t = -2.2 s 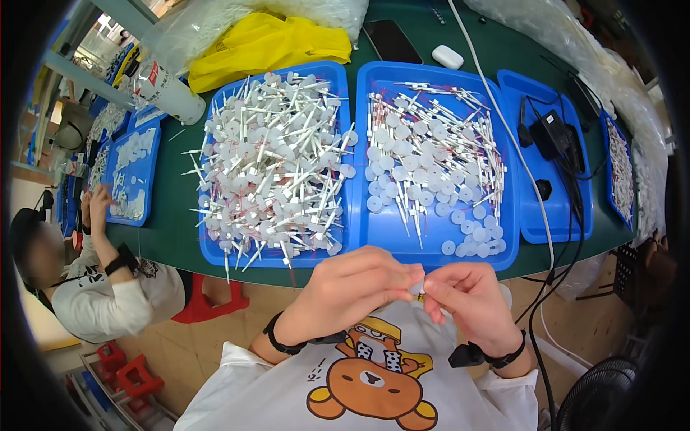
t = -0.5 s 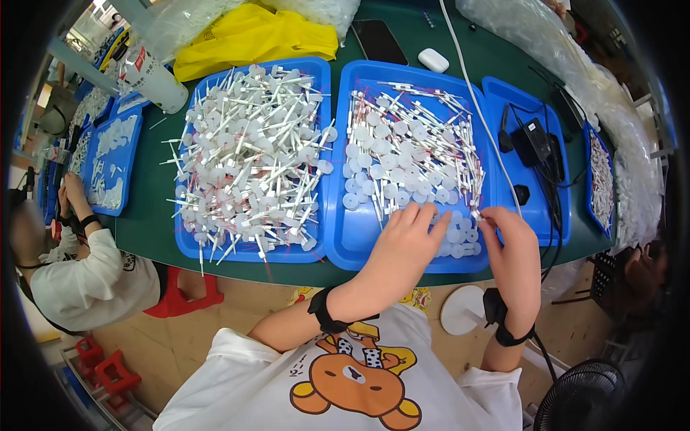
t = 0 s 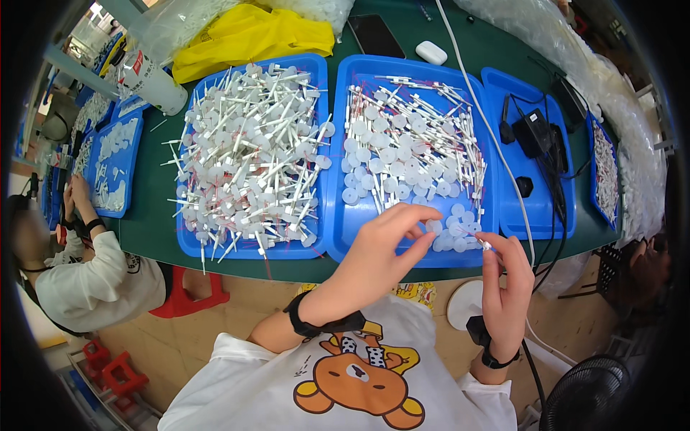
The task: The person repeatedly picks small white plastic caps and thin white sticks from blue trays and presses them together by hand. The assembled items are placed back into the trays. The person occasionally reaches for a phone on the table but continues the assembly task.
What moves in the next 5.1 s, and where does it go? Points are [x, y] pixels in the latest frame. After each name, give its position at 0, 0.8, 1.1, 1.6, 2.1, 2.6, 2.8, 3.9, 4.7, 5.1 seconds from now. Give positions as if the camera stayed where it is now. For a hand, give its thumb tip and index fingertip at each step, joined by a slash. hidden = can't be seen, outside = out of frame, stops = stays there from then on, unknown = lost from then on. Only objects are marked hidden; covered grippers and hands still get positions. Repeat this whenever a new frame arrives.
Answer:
white round plastic cap: [433, 226] [407, 242] [404, 234] [408, 241] [410, 246] [409, 249] [407, 246] [408, 264] [406, 275] [402, 296]
thin white stick with red wire: [485, 245] hidden hidden hidden [454, 260] hidden hidden [425, 272] [418, 279] [398, 289]
left hand: [428, 239]/[435, 218] [393, 247]/[414, 223] [396, 243]/[411, 221] [402, 244]/[416, 227] [404, 261]/[415, 232] [401, 261]/[409, 239] [401, 261]/[410, 237] [401, 279]/[412, 250] [398, 294]/[406, 263] [391, 308]/[402, 284]
right hand: [486, 252]/[481, 233] [448, 276]/[432, 242] [445, 285]/[426, 248] [450, 277]/[428, 245] [454, 267]/[428, 244] [448, 281]/[426, 252] [440, 289]/[419, 263] [423, 282]/[424, 259] [415, 287]/[425, 269] [406, 304]/[397, 303]

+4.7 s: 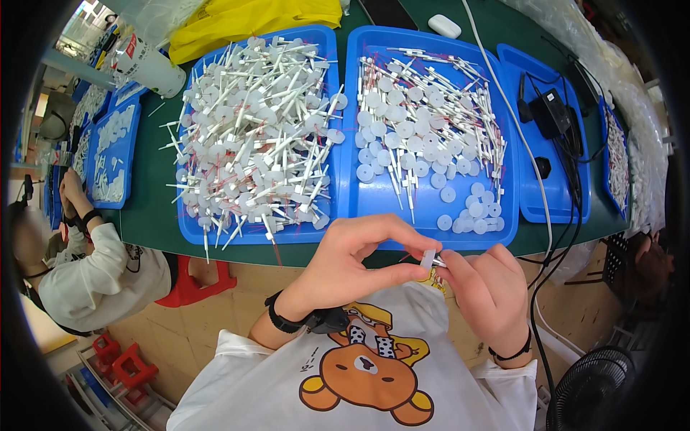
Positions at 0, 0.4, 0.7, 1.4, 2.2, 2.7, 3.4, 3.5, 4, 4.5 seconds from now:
white round plastic cap: [428, 260] [423, 283] [396, 275] hidden hidden hidden hidden hidden hidden hidden
thin white stick with red wire: [440, 264] [417, 275] [402, 282] hidden hidden hidden hidden hidden hidden hidden
left hand: [418, 281]/[428, 247] [410, 296]/[424, 270] [386, 288]/[395, 263] [256, 185]/[251, 150] outside outside outside outside [383, 243]/[393, 221] [364, 196]/[369, 175]
right hand: [436, 273]/[448, 253] [427, 292]/[417, 290] [410, 276]/[390, 284] [426, 277]/[418, 267] [425, 292]/[418, 286] [430, 304]/[422, 297] [414, 300]/[405, 295] [419, 288]/[412, 283] [417, 216]/[422, 209] [435, 210]/[442, 205]

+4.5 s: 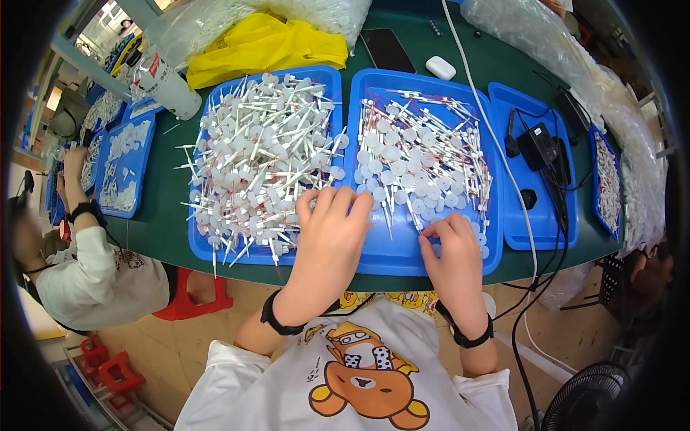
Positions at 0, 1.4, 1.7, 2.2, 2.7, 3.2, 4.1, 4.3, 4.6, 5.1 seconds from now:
white round plastic cap: hidden [375, 226] [371, 234] [376, 245] [392, 257] [386, 276] [240, 167] hidden hidden hidden
thin white stick with red wire: hidden [405, 249] [405, 247] [417, 256] [406, 261] [402, 274] [256, 175] hidden hidden hidden
left hand: [360, 227]/[366, 207] [377, 244]/[372, 214] [373, 252]/[367, 220] [378, 265]/[374, 229] [390, 275]/[390, 240] [380, 286]/[382, 267] [265, 195]/[238, 160] [280, 199]/[281, 155] [396, 260]/[409, 237] [418, 249]/[416, 235]
right hand: [425, 240]/[431, 235] [416, 253]/[414, 242] [413, 253]/[412, 241] [428, 268]/[422, 247] [424, 280]/[417, 249] [401, 287]/[406, 275] [438, 269]/[435, 248] [438, 269]/[433, 258] [478, 238]/[480, 230] [478, 215]/[484, 206]

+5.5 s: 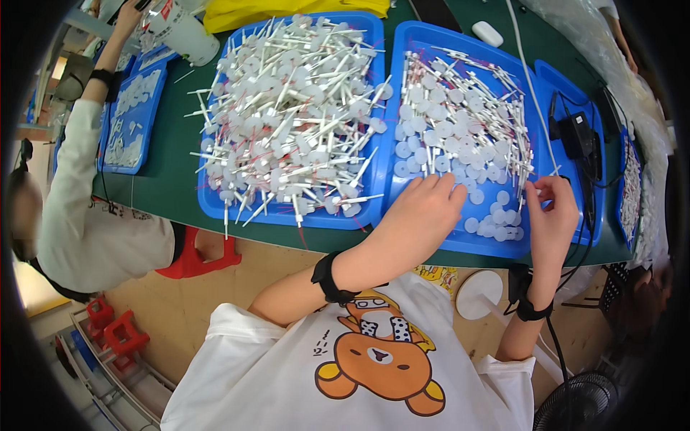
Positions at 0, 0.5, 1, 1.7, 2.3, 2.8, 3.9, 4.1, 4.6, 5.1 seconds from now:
white round plastic cap: hidden hidden [503, 198] [423, 259] [428, 259] [436, 274] [442, 276] [440, 268] [436, 275] [430, 293]
thin white stick with red wire: hidden [531, 209] [557, 207] [446, 267] [452, 268] [536, 275] [520, 281] [502, 294] [473, 288] [441, 295]
left hand: [454, 221]/[452, 204] [474, 226]/[476, 213] [486, 238]/[490, 222] [419, 287]/[427, 240] [421, 286]/[427, 240] [428, 302]/[433, 254] [437, 303]/[440, 257] [437, 296]/[438, 251] [428, 301]/[438, 261] [424, 307]/[433, 279]
right hand: [530, 186]/[538, 187] [525, 208]/[530, 208] [543, 223]/[549, 211] [468, 289]/[459, 261] [467, 280]/[454, 252] [517, 285]/[532, 261] [483, 283]/[511, 265] [464, 292]/[491, 273] [448, 289]/[464, 275] [439, 306]/[449, 290]

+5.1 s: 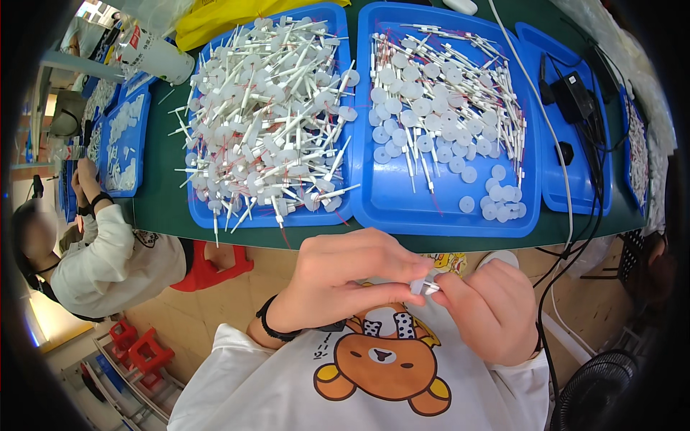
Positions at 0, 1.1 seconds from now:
left hand: [414, 300]/[420, 271] [259, 134]/[233, 108]
right hand: [433, 298]/[439, 280] [516, 232]/[513, 217]

